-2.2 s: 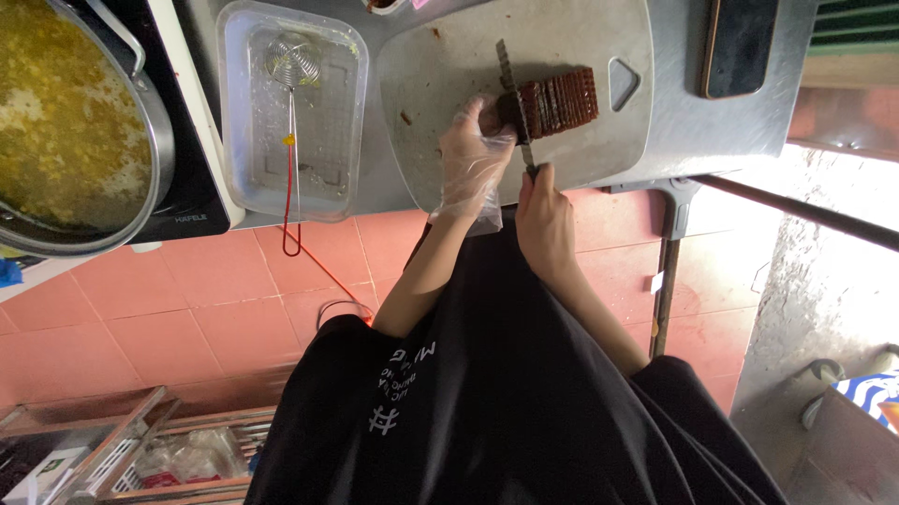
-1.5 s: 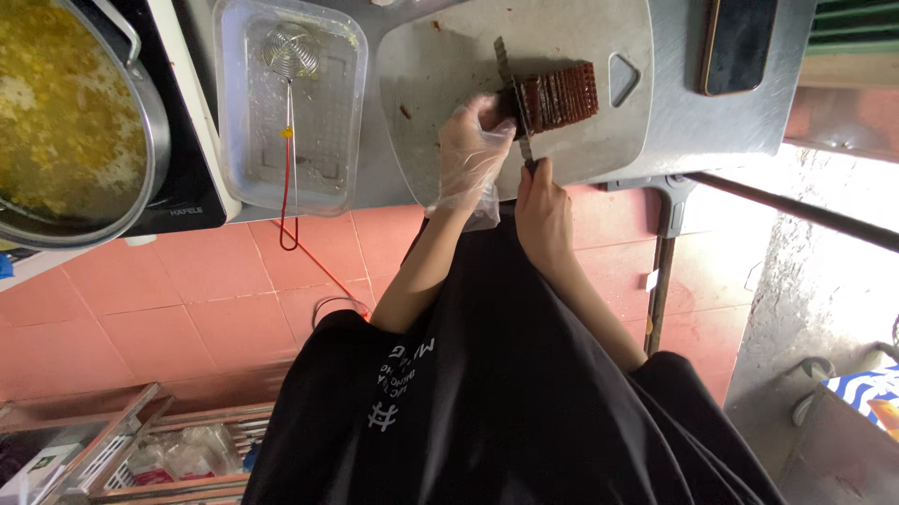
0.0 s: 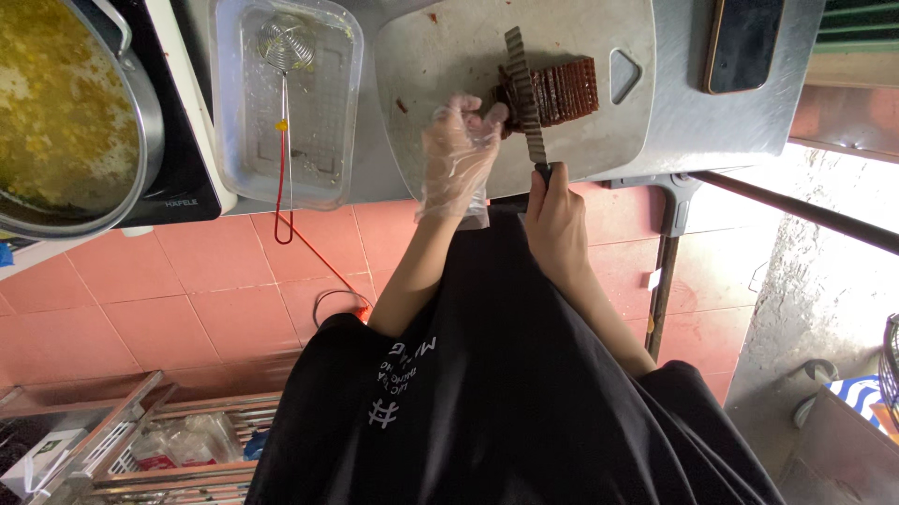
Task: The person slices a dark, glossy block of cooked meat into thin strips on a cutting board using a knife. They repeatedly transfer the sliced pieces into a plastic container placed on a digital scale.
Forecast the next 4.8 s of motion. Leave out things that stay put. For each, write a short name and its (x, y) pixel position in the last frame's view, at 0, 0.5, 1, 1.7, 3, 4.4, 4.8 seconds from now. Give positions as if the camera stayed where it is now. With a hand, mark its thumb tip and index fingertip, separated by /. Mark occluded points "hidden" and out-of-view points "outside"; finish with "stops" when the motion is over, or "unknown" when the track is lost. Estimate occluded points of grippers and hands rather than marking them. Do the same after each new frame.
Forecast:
crinkle-cut knife with black handle: (530, 109) (620, 105) (617, 115) (598, 111) (583, 72) (566, 89) (570, 84)
dark glossy block of meat: (551, 94) (567, 95) (568, 95) (569, 95) (560, 91) stops
left hand: (504, 109)/(478, 107) (547, 102)/(547, 73) (580, 134)/(576, 101) (563, 144)/(572, 114) (556, 146)/(570, 115) (549, 147)/(561, 118) (553, 139)/(562, 113)
right hand: (536, 173)/(546, 180) (613, 163)/(613, 173) (618, 172)/(624, 174) (603, 170)/(613, 170) (584, 142)/(596, 142) (567, 149)/(579, 148) (574, 142)/(586, 143)

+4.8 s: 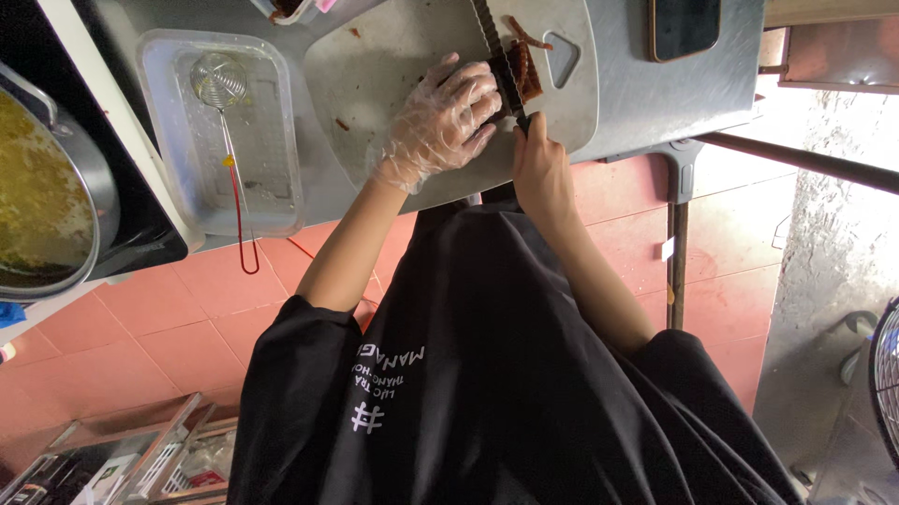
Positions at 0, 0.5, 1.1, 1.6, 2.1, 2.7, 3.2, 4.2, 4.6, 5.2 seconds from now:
crinkle-cut knife with black handle: (503, 70) (521, 65) (521, 58) (522, 72) (516, 60) (508, 59) (503, 53) (488, 62) (488, 63) (514, 63)
dark glossy block of meat: (492, 84) (499, 82) (483, 89) (475, 93) (467, 93) (465, 94) (460, 89) (462, 100) stops
left hand: (494, 130)/(497, 102) (505, 122)/(501, 77) (513, 105)/(511, 73) (510, 108)/(504, 93) (509, 106)/(507, 86) (506, 113)/(506, 85) (497, 110)/(482, 67) (491, 115)/(464, 66) stops
right hand: (518, 128)/(530, 127) (531, 125)/(544, 127) (536, 125)/(549, 126) (538, 139)/(550, 139) (531, 124)/(544, 122) (522, 121)/(533, 114) (517, 122)/(535, 92) (506, 134)/(520, 117) (502, 133)/(517, 117) (522, 130)/(534, 128)

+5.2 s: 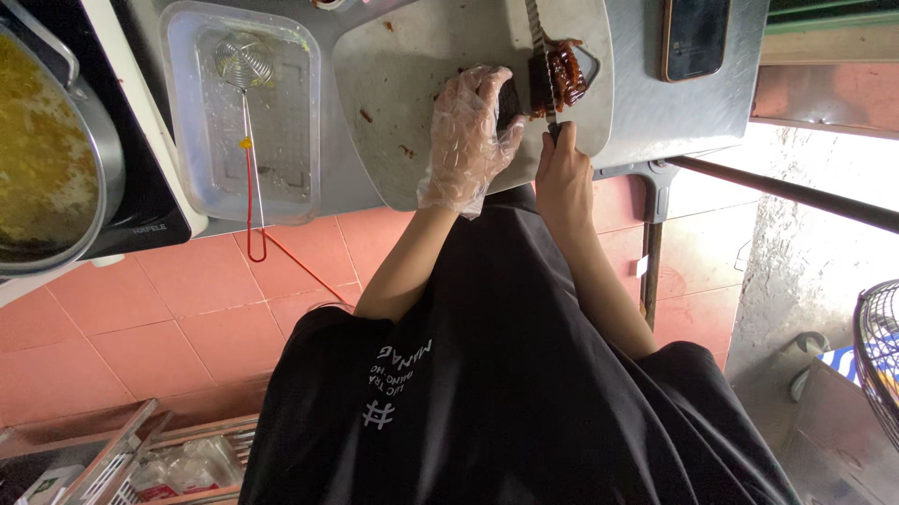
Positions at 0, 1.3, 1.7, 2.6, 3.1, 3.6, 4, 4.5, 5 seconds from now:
crinkle-cut knife with black handle: (544, 70) (548, 67) (527, 70) (530, 72) (519, 67) (556, 69) (533, 78) (536, 59) (527, 82)
left hand: (518, 120)/(506, 69) (523, 118)/(507, 65) (524, 116)/(507, 64) (521, 118)/(507, 63) (522, 117)/(505, 62) (525, 103)/(515, 59) (515, 94)/(499, 50) (515, 85)/(493, 53) (528, 107)/(486, 57)
right hand: (546, 135)/(557, 133) (549, 133)/(557, 132) (525, 139)/(534, 138) (535, 139)/(543, 137) (528, 132)/(540, 130) (553, 132)/(561, 133) (536, 146)/(545, 148) (536, 120)/(545, 116) (530, 146)/(542, 145)

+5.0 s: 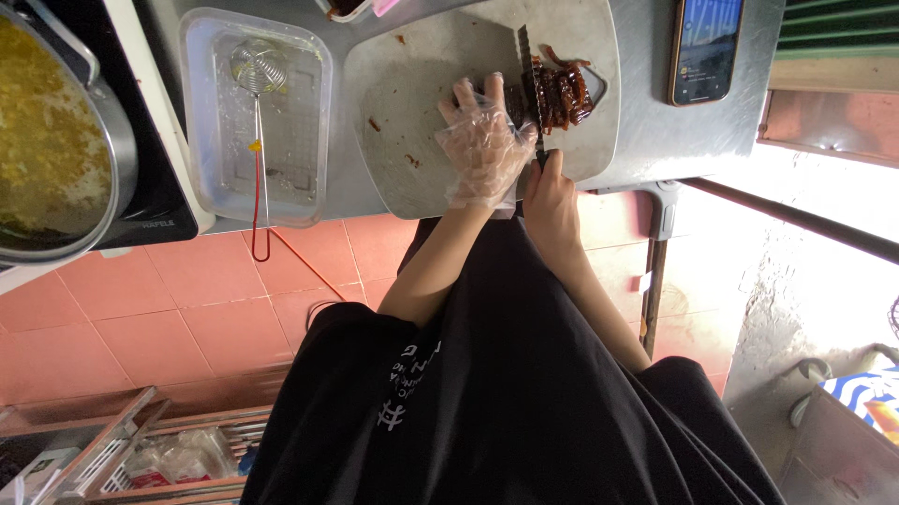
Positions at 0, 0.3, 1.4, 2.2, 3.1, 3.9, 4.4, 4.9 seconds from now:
crinkle-cut knife with black handle: (532, 101) (513, 110) (504, 117) (495, 110) (506, 101) (495, 99) (479, 95) (479, 88)
dark glossy block of meat: (503, 109) (486, 115) (453, 115) (460, 101) (466, 107) (464, 103) stops
left hand: (532, 125)/(493, 75) (507, 130)/(468, 89) (463, 115)/(420, 92) (474, 106)/(439, 82) (477, 126)/(473, 115) (473, 132)/(474, 115) stops
right hand: (533, 164)/(545, 163) (516, 173)/(528, 172) (517, 175)/(526, 175) (523, 164)/(533, 152) (531, 159)/(541, 153) (517, 160)/(526, 156) (503, 149)/(514, 142) (499, 151)/(511, 140)

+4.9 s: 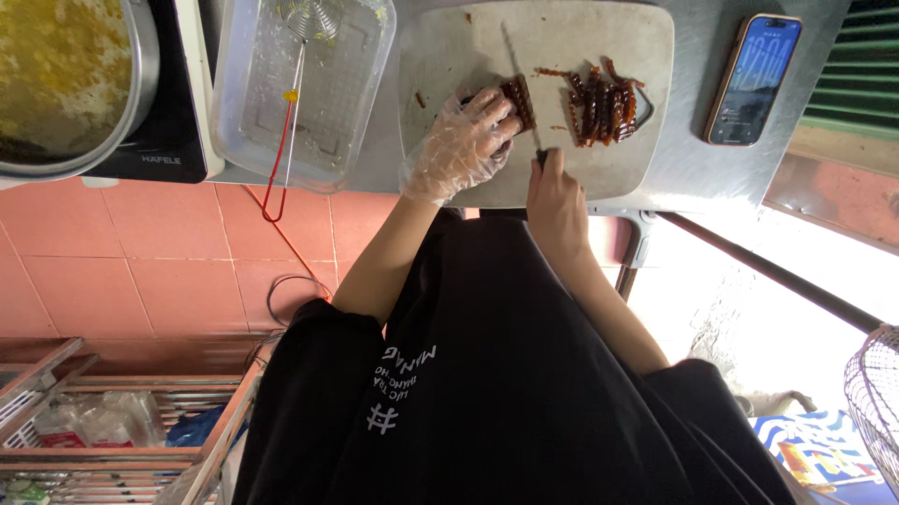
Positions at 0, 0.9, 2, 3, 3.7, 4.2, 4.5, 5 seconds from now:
crinkle-cut knife with black handle: (525, 95) (513, 101) (539, 97) (502, 113) (550, 101) (525, 100) (518, 94) (519, 89)
dark glossy block of meat: (503, 108) (492, 109) (480, 112) (483, 118) (496, 116) (502, 113) (499, 112) (493, 112)
pile of glossy brown sliced strips: (603, 108) (603, 108) (603, 108) (603, 108) (593, 109) (583, 103) stops
left hand: (510, 141)/(512, 120) (503, 150)/(509, 125) (499, 146)/(504, 135) (498, 155)/(500, 141) (513, 151)/(513, 111) (506, 143)/(502, 121) (506, 142)/(500, 120) (507, 141)/(502, 112)
right hand: (532, 162)/(545, 153) (522, 162)/(536, 154) (543, 161)/(554, 158) (510, 174)/(522, 169) (551, 164)/(559, 162) (536, 167)/(547, 159) (532, 155)/(548, 136) (527, 151)/(543, 129)

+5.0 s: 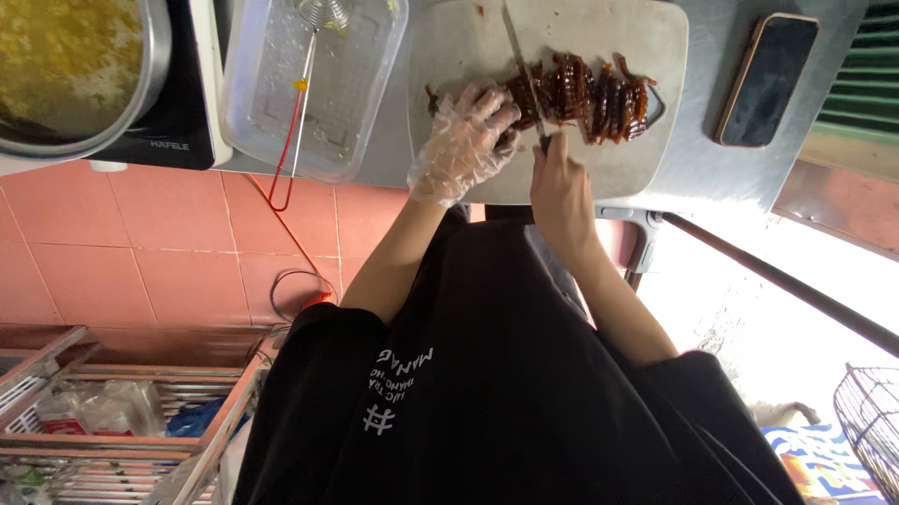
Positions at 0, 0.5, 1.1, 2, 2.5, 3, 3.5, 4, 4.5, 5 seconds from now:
crinkle-cut knife with black handle: (530, 84) (522, 77) (517, 80) (506, 84) (523, 91) (546, 89) (525, 103) (518, 89) (509, 90) (501, 94)
dark glossy block of meat: (503, 107) (503, 107) (500, 105) (496, 121) (491, 127) (507, 118) (509, 111) (502, 110) (494, 117) (491, 127)
left hand: (516, 136)/(512, 107) (516, 138)/(512, 111) (516, 138)/(513, 111) (513, 141)/(508, 107) (506, 143)/(498, 83) (532, 139)/(514, 94) (519, 153)/(508, 125) (517, 154)/(507, 124) (510, 154)/(508, 118) (502, 141)/(502, 114)
right hand: (536, 147)/(553, 125) (533, 147)/(549, 124) (531, 149)/(547, 134) (518, 149)/(537, 126) (532, 154)/(548, 143) (550, 148)/(563, 143) (532, 162)/(546, 154) (526, 156)/(545, 139) (519, 155)/(537, 138) (509, 157)/(524, 149)

